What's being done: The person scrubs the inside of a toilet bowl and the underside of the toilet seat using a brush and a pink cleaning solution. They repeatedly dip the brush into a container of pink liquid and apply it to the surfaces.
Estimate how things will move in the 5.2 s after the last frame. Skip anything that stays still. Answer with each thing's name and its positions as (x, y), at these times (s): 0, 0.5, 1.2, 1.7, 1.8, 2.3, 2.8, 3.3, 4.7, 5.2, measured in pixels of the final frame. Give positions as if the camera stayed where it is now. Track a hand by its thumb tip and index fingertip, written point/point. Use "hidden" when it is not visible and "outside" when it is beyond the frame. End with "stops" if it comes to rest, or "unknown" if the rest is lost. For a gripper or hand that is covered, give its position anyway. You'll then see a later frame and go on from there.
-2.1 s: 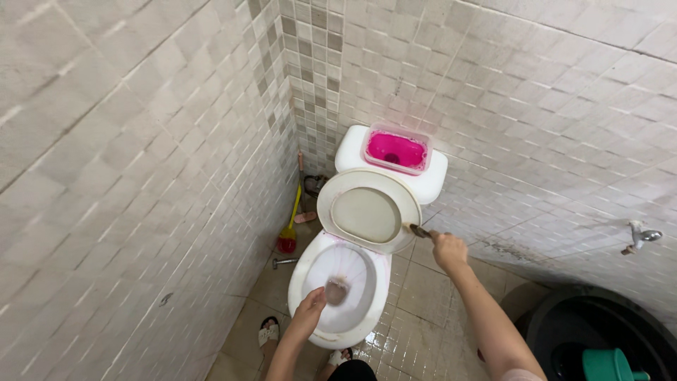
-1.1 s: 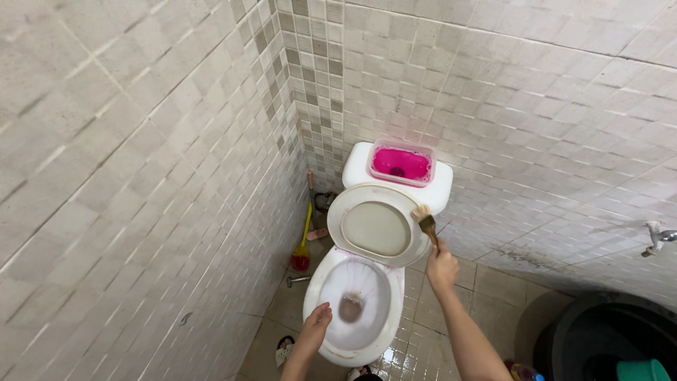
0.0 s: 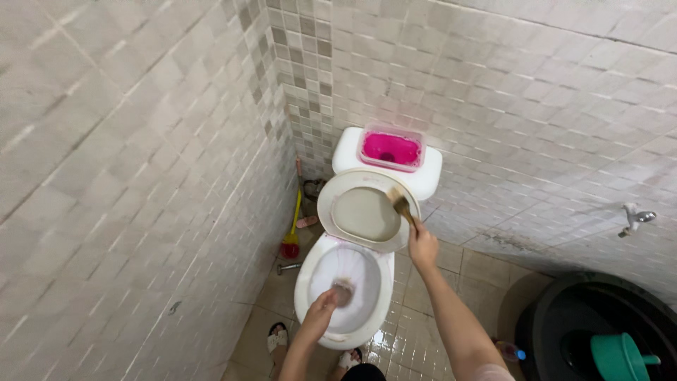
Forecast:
wooden-handled paintbrush: (404, 210) (417, 175) (411, 157) (376, 191) (386, 198) (340, 201) (331, 221) (344, 240) (401, 254) (400, 258)
left hand: (333, 301)/(332, 289) (319, 299)/(319, 292) (315, 297)/(316, 290) (307, 291)/(309, 284) (303, 290)/(305, 283) (287, 288)/(290, 279) (280, 285)/(285, 279) (283, 289)/(288, 284) (304, 292)/(307, 288) (309, 299)/(311, 294)
right hand: (413, 226)/(415, 218) (425, 196)/(430, 189) (417, 163)/(422, 162) (387, 209)/(388, 196) (393, 217)/(395, 203) (347, 217)/(348, 203) (343, 238)/(337, 224) (357, 253)/(349, 240) (408, 264)/(404, 256) (404, 263)/(403, 258)

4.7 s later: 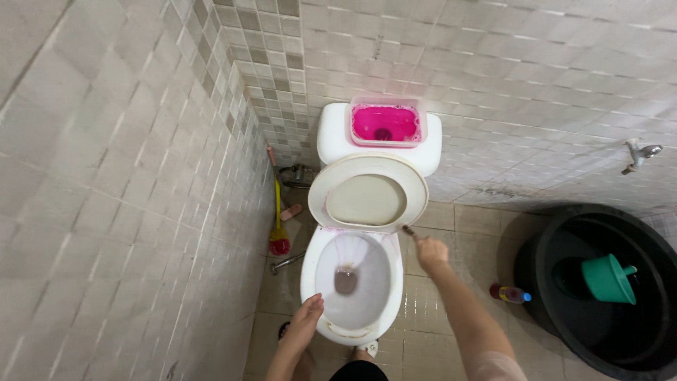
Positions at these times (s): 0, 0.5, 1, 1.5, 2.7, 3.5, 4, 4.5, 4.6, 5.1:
wooden-handled paintbrush: (413, 234) (412, 239) (433, 229) (437, 218) (394, 187) (430, 209) (432, 217) (372, 188) (359, 192) (356, 206)
left hand: (320, 305)/(320, 297) (326, 310)/(325, 301) (344, 311)/(341, 301) (362, 301)/(358, 293) (352, 299)/(349, 287) (343, 304)/(339, 291) (341, 305)/(337, 292) (321, 299)/(320, 290) (312, 302)/(311, 293) (280, 305)/(283, 294)
right hand: (423, 245)/(416, 236) (419, 244)/(415, 238) (448, 236)/(435, 225) (459, 232)/(444, 218) (408, 201)/(401, 185) (439, 229)/(439, 219) (437, 232)/(439, 221) (383, 207)/(384, 194) (369, 209)/(370, 196) (376, 215)/(368, 207)

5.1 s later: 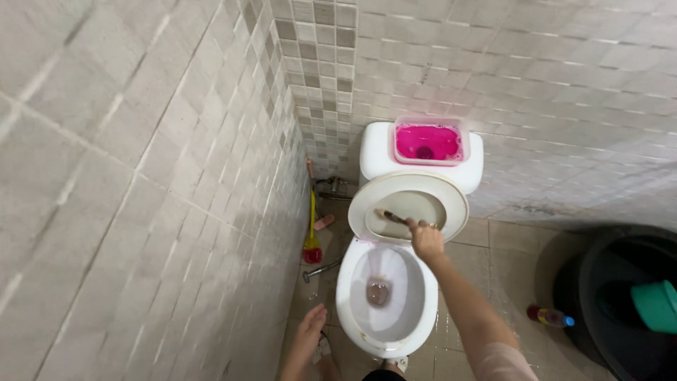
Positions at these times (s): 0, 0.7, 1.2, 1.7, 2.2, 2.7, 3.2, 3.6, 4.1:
wooden-handled paintbrush: (396, 218) (400, 232) (437, 234) (375, 226) (396, 213) (474, 210) (483, 217) (472, 212) (466, 203)
left hand: (322, 315)/(323, 304) (312, 309)/(314, 299) (321, 312)/(324, 302) (315, 310)/(318, 300) (330, 299)/(331, 291) (331, 308)/(330, 297) (369, 311)/(364, 300) (382, 308)/(376, 296) (389, 308)/(383, 297)
right hand: (416, 228)/(408, 219) (396, 243)/(399, 242) (433, 250)/(437, 248) (377, 234)/(377, 237) (407, 234)/(410, 227) (476, 225)/(476, 224) (489, 233)/(485, 232) (477, 229)/(477, 227) (483, 226)/(480, 221)

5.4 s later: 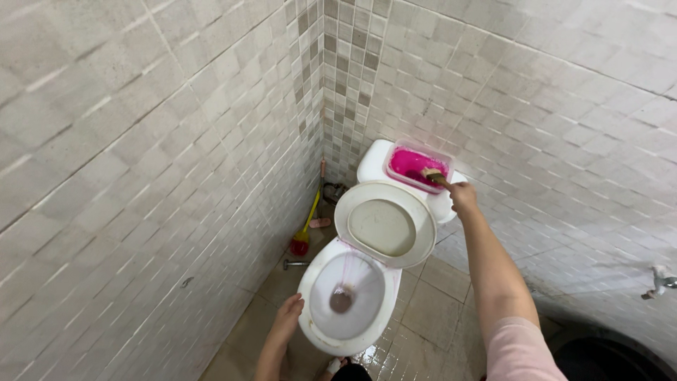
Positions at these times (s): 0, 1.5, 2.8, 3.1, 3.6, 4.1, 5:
wooden-handled paintbrush: (440, 180) (444, 186) (458, 286) (451, 304) (411, 327) (353, 357) (340, 345)
clear plastic container of pink cleaner: (419, 167) (422, 166) (425, 259) (414, 276) (378, 301) (329, 325) (300, 330)
left hand: (302, 301)/(302, 294) (345, 263)/(345, 257) (377, 268)/(383, 268) (375, 291)/(380, 287) (338, 314)/(343, 315) (282, 339)/(294, 337) (269, 352)/(277, 347)
right hand: (443, 181)/(448, 192) (450, 181)/(446, 187) (472, 285)/(466, 290) (461, 302)/(456, 308) (421, 353)/(434, 337) outside/(369, 376) (343, 367)/(354, 355)

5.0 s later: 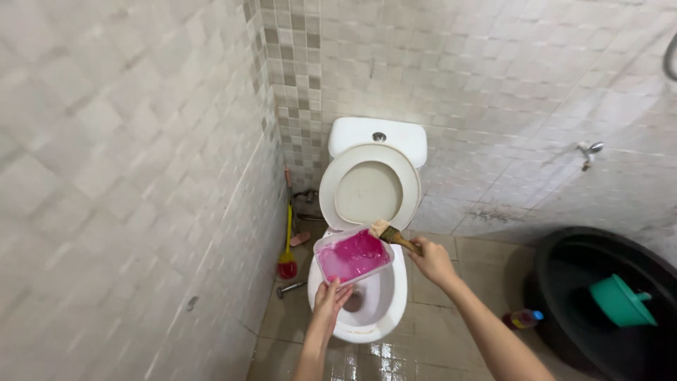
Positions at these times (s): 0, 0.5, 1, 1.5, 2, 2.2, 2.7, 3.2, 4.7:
wooden-handled paintbrush: (398, 238) (374, 253) (375, 253) (376, 246) (385, 256) (381, 248) (383, 265) (384, 291) (358, 314)
clear plastic container of pink cleaner: (352, 255) (330, 267) (314, 272) (319, 273) (321, 273) (320, 273) (320, 275) (319, 276) (309, 277)
left hand: (335, 280)/(339, 278) (318, 286)/(321, 285) (303, 285)/(309, 283) (307, 284)/(312, 281) (309, 283)/(316, 281) (309, 283)/(314, 280) (309, 285)/(314, 282) (307, 287)/(313, 283) (296, 289)/(302, 285)
right hand: (410, 253)/(413, 241) (384, 260)/(385, 254) (381, 263)/(379, 258) (382, 253)/(381, 250) (392, 263)/(390, 258) (390, 259)/(388, 255) (391, 269)/(392, 266) (386, 293)/(392, 284) (369, 318)/(365, 311)

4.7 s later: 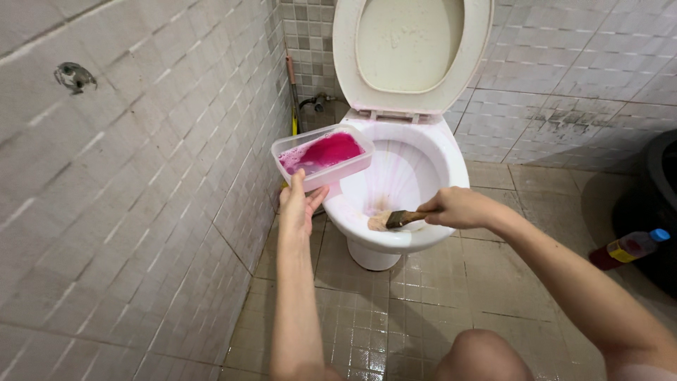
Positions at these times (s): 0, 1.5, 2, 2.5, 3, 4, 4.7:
wooden-handled paintbrush: (405, 217) (407, 219) (415, 217) (453, 211) (475, 207) (472, 191) (473, 163)
clear plastic container of pink cleaner: (322, 156) (330, 156) (333, 157) (330, 159) (331, 156) (342, 161) (329, 157)
left hand: (300, 170)/(310, 173) (305, 169)/(316, 172) (307, 170)/(319, 173) (306, 170)/(316, 174) (309, 170)/(319, 174) (317, 172)/(329, 175) (305, 170)/(315, 174)
right hand: (427, 219)/(417, 213) (437, 222)/(422, 213) (442, 222)/(428, 210) (478, 215)/(464, 206) (501, 214)/(488, 204) (496, 201)/(491, 192) (488, 172)/(485, 166)

